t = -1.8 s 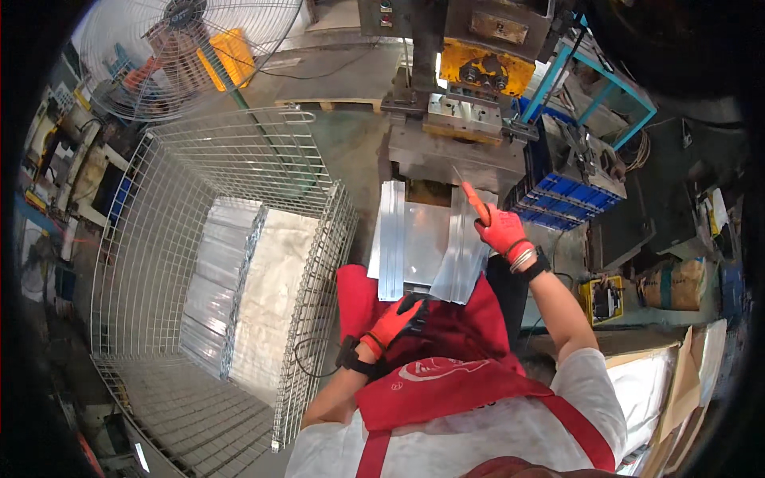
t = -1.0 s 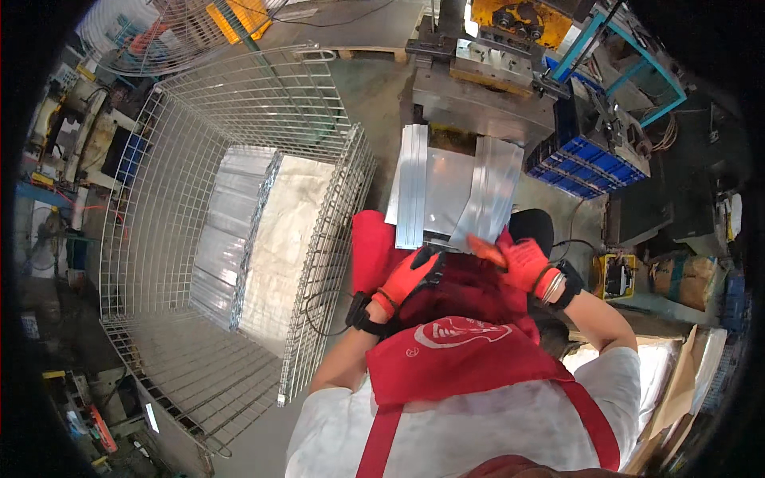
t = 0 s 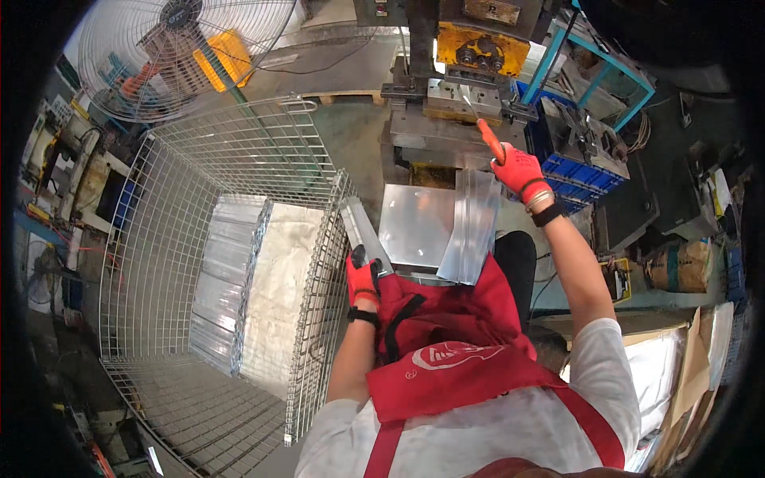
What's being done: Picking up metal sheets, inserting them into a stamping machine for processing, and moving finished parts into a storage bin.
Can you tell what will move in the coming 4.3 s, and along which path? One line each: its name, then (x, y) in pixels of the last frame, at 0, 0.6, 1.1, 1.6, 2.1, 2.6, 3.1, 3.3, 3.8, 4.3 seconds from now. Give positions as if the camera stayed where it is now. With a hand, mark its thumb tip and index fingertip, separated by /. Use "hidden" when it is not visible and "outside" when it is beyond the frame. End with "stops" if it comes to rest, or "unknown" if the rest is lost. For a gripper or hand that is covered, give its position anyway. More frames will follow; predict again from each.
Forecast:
orange air blow gun: (490, 139) (563, 141) (579, 130) (564, 149) (574, 132) (579, 132) (573, 127) stops
stack of metal strips: (365, 237) (398, 236) (397, 231) (401, 231) (403, 228) (412, 225) (407, 219) stops
flat metal strip: hidden hidden hidden hidden hidden hidden hidden hidden (475, 219) (470, 162)
left hand: (374, 262)/(361, 247) (395, 288)/(388, 264) (401, 295)/(388, 270) (405, 295)/(392, 268) (408, 289)/(398, 265) (416, 282)/(401, 254) (458, 281)/(444, 246) (473, 282)/(466, 242) (456, 276)/(456, 241) (463, 210)/(465, 218)
right hand: (493, 162)/(502, 152) (555, 161)/(563, 150) (573, 142)/(576, 140) (565, 154)/(568, 155) (572, 143)/(581, 142) (582, 161)/(588, 159) (520, 234)/(525, 222) (504, 258)/(506, 246) (505, 244)/(501, 226) (477, 165)/(471, 165)

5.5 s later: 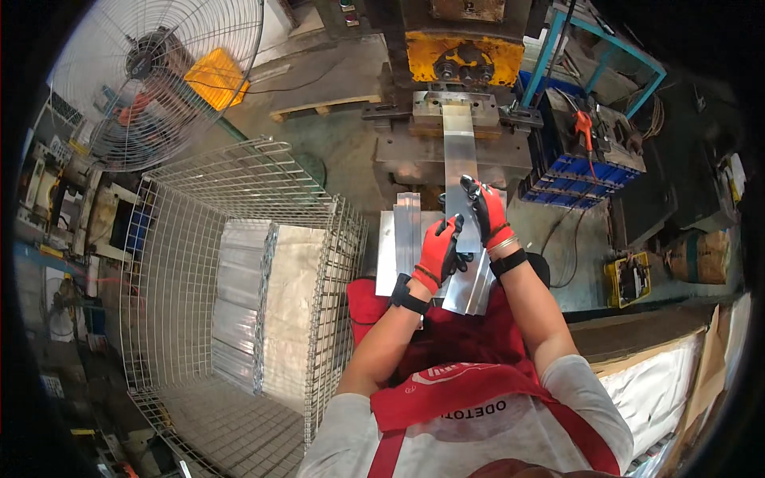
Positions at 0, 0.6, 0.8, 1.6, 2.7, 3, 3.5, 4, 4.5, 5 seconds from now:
flat metal strip: (461, 177) (460, 180) (461, 176) (467, 265) (460, 178) (461, 177) (460, 176) (458, 179) (481, 202) (429, 265)
left hand: (458, 217)/(461, 228) (453, 220)/(457, 227) (456, 217)/(461, 225) (406, 286)/(406, 260) (457, 221)/(460, 236) (458, 221)/(460, 233) (456, 221)/(457, 235) (455, 221)/(459, 233) (468, 271)/(475, 267) (400, 315)/(392, 307)
right hand: (469, 181)/(461, 186) (468, 182)/(461, 189) (468, 183)/(461, 180) (475, 273)/(476, 258) (470, 179)/(461, 174) (468, 173)/(459, 175) (466, 171)/(467, 183) (465, 176)/(457, 176) (495, 216)/(485, 206) (435, 266)/(437, 270)

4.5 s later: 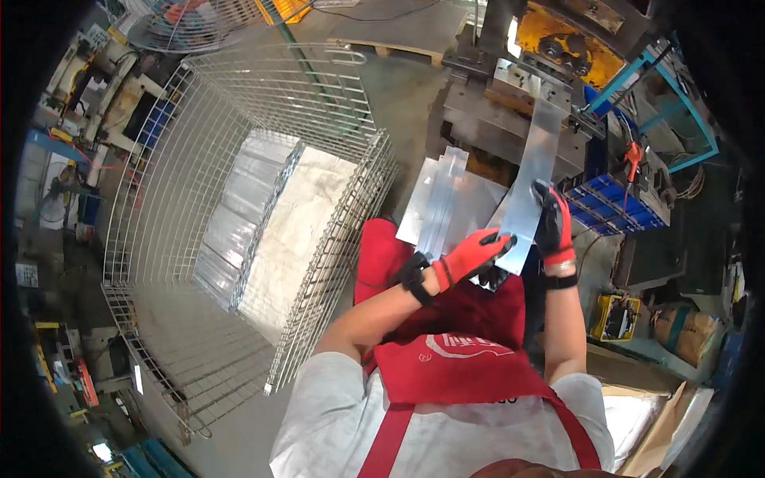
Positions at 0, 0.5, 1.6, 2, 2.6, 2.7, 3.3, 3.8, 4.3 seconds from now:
stack of metal strips: (440, 206) (440, 206) (440, 206) (436, 213) (430, 220) (431, 218) (437, 223) (433, 218) (428, 211)
flat metal strip: (532, 182) (457, 225) (449, 214) (445, 218) (437, 223) (439, 220) (442, 224) (441, 220) (443, 207)
left hand: (503, 240)/(509, 239) (412, 265)/(404, 255) (423, 283)/(427, 274) (419, 281)/(423, 274) (419, 276)/(421, 263) (421, 280)/(422, 266) (428, 276)/(411, 261) (430, 275)/(405, 242) (472, 286)/(465, 243)
right hand: (541, 199)/(533, 187) (464, 227)/(465, 232) (452, 226)/(459, 223) (470, 171)/(488, 154) (461, 165)/(478, 155) (460, 167)/(479, 154) (454, 169)/(462, 155) (469, 156)/(480, 146) (530, 251)/(538, 243)

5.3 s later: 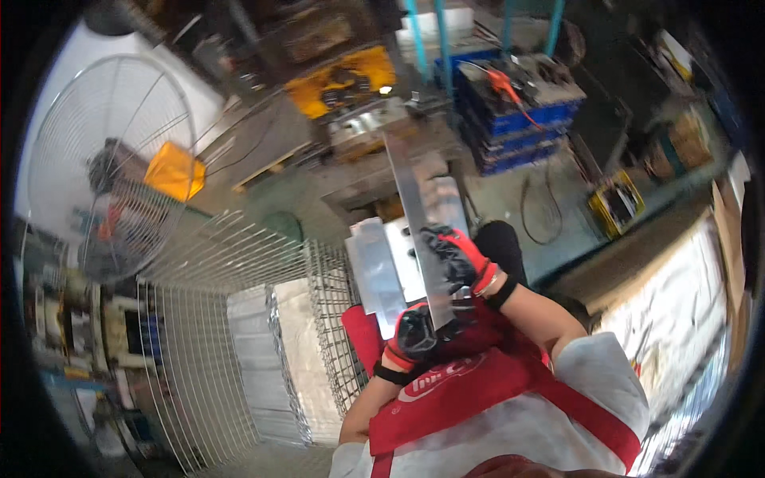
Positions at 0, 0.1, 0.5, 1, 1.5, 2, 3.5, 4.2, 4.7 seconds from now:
flat metal strip: (417, 233) (414, 220) (398, 187) (393, 185) (395, 186) (395, 183) (387, 188) (411, 202) (389, 186)
left hand: (437, 316)/(448, 301) (413, 282)/(442, 272) (399, 234)/(413, 227) (403, 231)/(413, 239) (404, 224)/(413, 231) (401, 217)/(411, 227) (403, 255)/(398, 237) (373, 269)/(374, 254) (391, 233)/(403, 225)
right hand: (433, 241)/(418, 232) (428, 219)/(419, 215) (399, 175)/(399, 178) (396, 180)/(397, 184) (398, 175)/(398, 178) (395, 180)/(401, 191) (391, 187)/(402, 162) (403, 192)/(416, 198) (383, 163)/(386, 171)

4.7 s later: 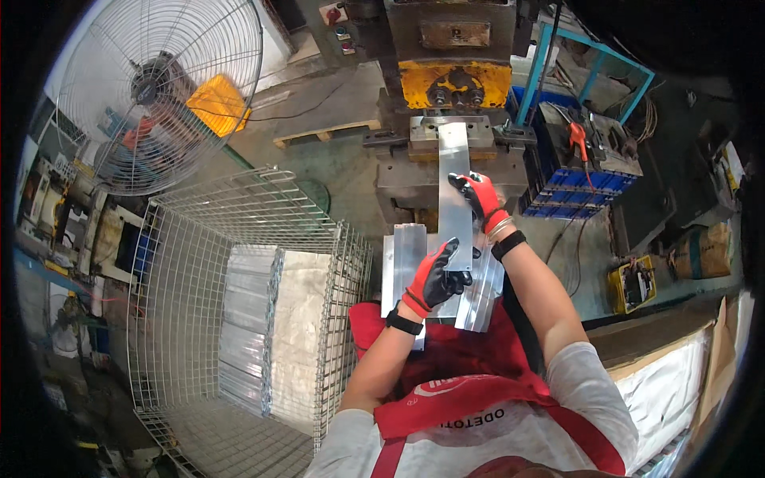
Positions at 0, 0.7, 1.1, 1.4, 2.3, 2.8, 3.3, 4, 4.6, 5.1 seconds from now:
flat metal strip: (454, 201) (460, 200) (460, 199) (459, 199) (463, 204) (462, 196) (470, 238) (422, 278) (423, 264) (423, 264)
left hand: (446, 249)/(457, 245) (460, 241)/(474, 250) (463, 240)/(470, 245) (462, 243)/(471, 246) (467, 242)/(474, 245) (462, 244)/(474, 237) (462, 312)/(468, 306) (435, 325)/(403, 308) (482, 318)/(462, 282) (460, 302)/(452, 287)
right hand: (456, 176)/(456, 184) (462, 184)/(458, 190) (463, 191)/(459, 197) (463, 194)/(457, 194) (478, 194)/(471, 197) (471, 198)/(465, 197) (496, 220)/(490, 216) (498, 271)/(482, 268) (515, 277)/(501, 271) (513, 277)/(498, 272)

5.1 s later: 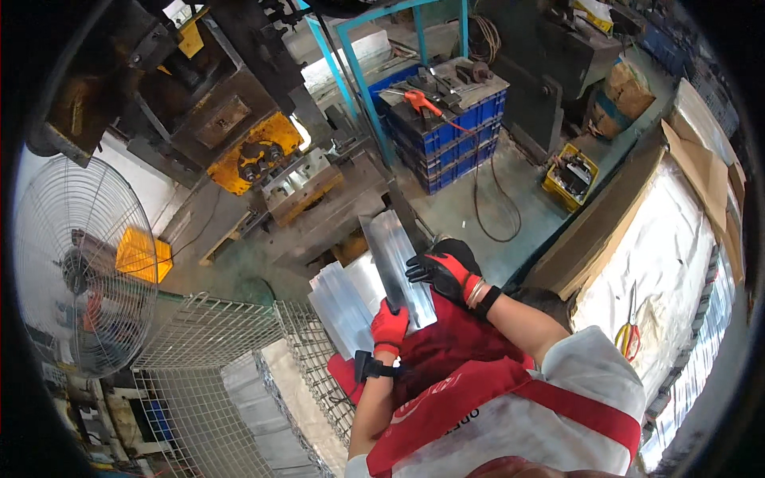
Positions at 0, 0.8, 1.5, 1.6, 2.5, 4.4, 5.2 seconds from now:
flat metal strip: (396, 271) (336, 242) (328, 233) (328, 233) (329, 233) (330, 242) (327, 236)
left hand: (403, 308)/(389, 300) (362, 293)/(371, 280) (349, 268)/(359, 270) (349, 268)/(359, 271) (347, 266)/(356, 268) (343, 289)/(367, 277) (344, 267)/(365, 266)
right hand: (425, 261)/(410, 266) (339, 235)/(330, 237) (336, 226)/(338, 232) (335, 225)/(341, 233) (336, 223)/(343, 232) (325, 215)/(333, 223) (330, 215)/(329, 222)

